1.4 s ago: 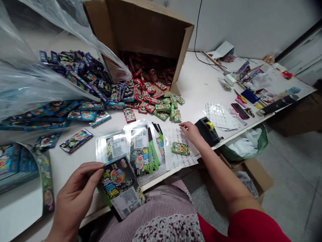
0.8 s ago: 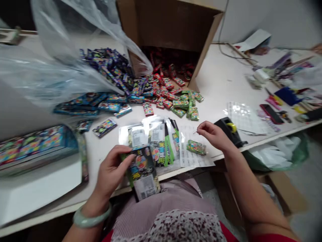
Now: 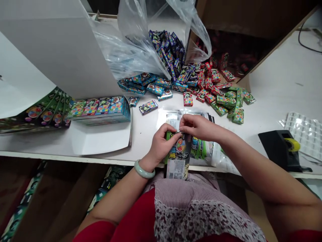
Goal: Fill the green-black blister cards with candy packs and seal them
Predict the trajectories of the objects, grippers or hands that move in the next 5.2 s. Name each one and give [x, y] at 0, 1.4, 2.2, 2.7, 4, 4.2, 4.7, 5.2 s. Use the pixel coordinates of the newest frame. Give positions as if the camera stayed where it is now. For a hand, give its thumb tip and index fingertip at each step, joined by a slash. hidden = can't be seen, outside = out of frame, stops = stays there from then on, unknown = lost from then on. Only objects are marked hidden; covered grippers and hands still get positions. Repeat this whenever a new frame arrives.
green-black blister card: [173, 124] [173, 124] [188, 140] [195, 131] [177, 142] [183, 149] [188, 156] [187, 163]
left hand: [180, 136]/[176, 133] [185, 143]/[180, 128] [182, 137]/[181, 126] [185, 132]/[189, 120] [170, 122]/[169, 119] [174, 127]/[172, 123] [177, 136]/[173, 121] [176, 130]/[176, 125]
right hand: [180, 130]/[182, 130] [190, 129]/[191, 114] [191, 119]/[195, 117] [207, 124]/[198, 124] [181, 156]/[183, 151] [193, 152]/[192, 143] [199, 140]/[201, 120] [200, 133]/[199, 125]

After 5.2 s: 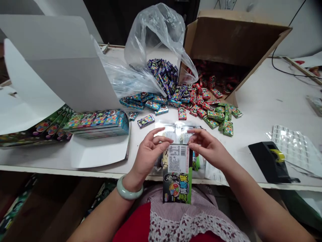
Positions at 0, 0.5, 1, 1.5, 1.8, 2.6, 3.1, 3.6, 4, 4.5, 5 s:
green-black blister card: [177, 172] [176, 172] [176, 174] [174, 171] [175, 171] [180, 172] [179, 171] [173, 152] [169, 143] [172, 142] [169, 144]
green candy pack: hidden hidden hidden hidden hidden hidden hidden [228, 123] [228, 124] [208, 133] [194, 143]
left hand: [168, 142]/[168, 138] [172, 141]/[169, 140] [169, 152]/[170, 151] [168, 145]/[167, 143] [169, 143]/[168, 140] [177, 146]/[176, 145] [179, 147]/[176, 143] unknown
right hand: [189, 144]/[188, 138] [182, 143]/[184, 142] [187, 154]/[186, 152] [209, 140]/[205, 136] [228, 140]/[224, 138] [182, 142]/[183, 144] [178, 144]/[178, 141] [221, 117]/[225, 113] [232, 127]/[231, 124] [213, 135]/[213, 123] [196, 144]/[193, 132]

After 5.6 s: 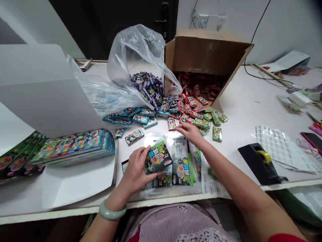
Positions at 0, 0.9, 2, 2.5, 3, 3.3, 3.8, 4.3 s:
green-black blister card: [152, 160] [155, 157] [160, 163] [155, 160] [147, 161] [145, 160] [146, 160] [149, 162]
red candy pack: [172, 124] [181, 142] [180, 153] hidden hidden hidden hidden hidden
purple candy pack: hidden hidden hidden hidden hidden [164, 104] [168, 106] [179, 137]
left hand: [158, 171]/[153, 147] [160, 169]/[154, 144] [167, 175]/[159, 148] [162, 174]/[153, 147] [154, 173]/[143, 147] [151, 174]/[140, 149] [149, 171]/[139, 148] [155, 174]/[147, 149]
right hand: [175, 133]/[172, 133] [180, 131]/[181, 134] [179, 144]/[180, 142] unknown

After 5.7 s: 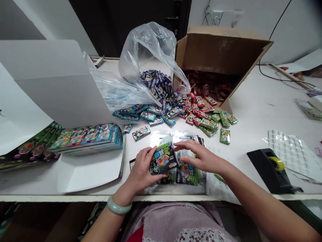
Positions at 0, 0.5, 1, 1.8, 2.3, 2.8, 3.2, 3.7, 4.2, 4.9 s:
green-black blister card: [158, 160] [157, 160] [157, 159] [153, 157] [158, 160] [165, 164] [168, 159] [175, 183] [178, 185] [177, 187]
blue candy pack: [169, 120] [169, 120] [168, 120] [183, 135] [190, 148] [190, 162] [184, 154] hidden hidden hidden
left hand: [165, 173]/[159, 146] [164, 174]/[158, 147] [164, 172]/[155, 145] [158, 169]/[150, 145] [162, 173]/[158, 147] [169, 181]/[166, 151] [173, 177]/[163, 148] [170, 175]/[163, 152] [167, 160]/[170, 159] [172, 162]/[171, 164]
right hand: [180, 157]/[173, 145] [175, 147]/[173, 139] [173, 121]/[173, 123] [190, 137]/[185, 134] [189, 154]/[190, 139] [188, 174]/[177, 153] [182, 160]/[180, 149] [184, 163]/[185, 149] [188, 160]/[188, 155] [183, 161]/[186, 164]

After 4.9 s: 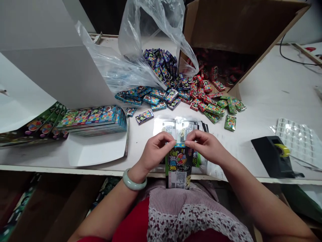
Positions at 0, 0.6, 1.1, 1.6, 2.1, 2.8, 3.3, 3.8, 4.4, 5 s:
green-black blister card: [179, 165] [178, 165] [179, 165] [182, 163] [183, 163] [179, 166] [177, 165] [93, 115] hidden hidden
green-black blister card: hidden hidden hidden hidden hidden hidden hidden [165, 153] [167, 145] [161, 137]
left hand: [175, 143]/[173, 145] [173, 144]/[174, 146] [173, 149]/[173, 141] [171, 145]/[172, 142] [174, 144]/[174, 141] [180, 145]/[175, 142] [171, 155]/[172, 147] [81, 121]/[90, 111] [167, 146]/[159, 136] [153, 137]/[155, 131]
right hand: [185, 142]/[189, 146] [190, 150]/[188, 149] [191, 148]/[188, 146] [224, 132]/[221, 131] [229, 138]/[228, 140] [180, 139]/[182, 141] [185, 133]/[186, 135] [178, 144]/[178, 145] [167, 139]/[165, 124] [166, 131]/[164, 131]

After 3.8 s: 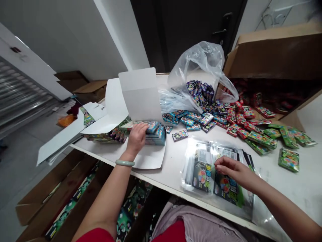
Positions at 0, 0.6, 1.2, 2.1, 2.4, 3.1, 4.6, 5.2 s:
green-black blister card: [202, 172] [202, 166] [202, 155] [206, 159] [212, 156] [210, 175] [216, 191] [213, 191]
left hand: [143, 131]/[149, 125] [202, 166]/[194, 154] [193, 154]/[195, 148] [203, 152]/[203, 149] [205, 167]/[206, 161] [201, 150]/[200, 150] [211, 166]/[209, 163] [209, 171]/[209, 169]
right hand: [217, 167]/[216, 168] [201, 159]/[200, 143] [207, 150]/[204, 150] [210, 166]/[214, 163] [214, 156]/[220, 158] [214, 196]/[223, 200] [226, 172]/[229, 172] [225, 175]/[225, 176]

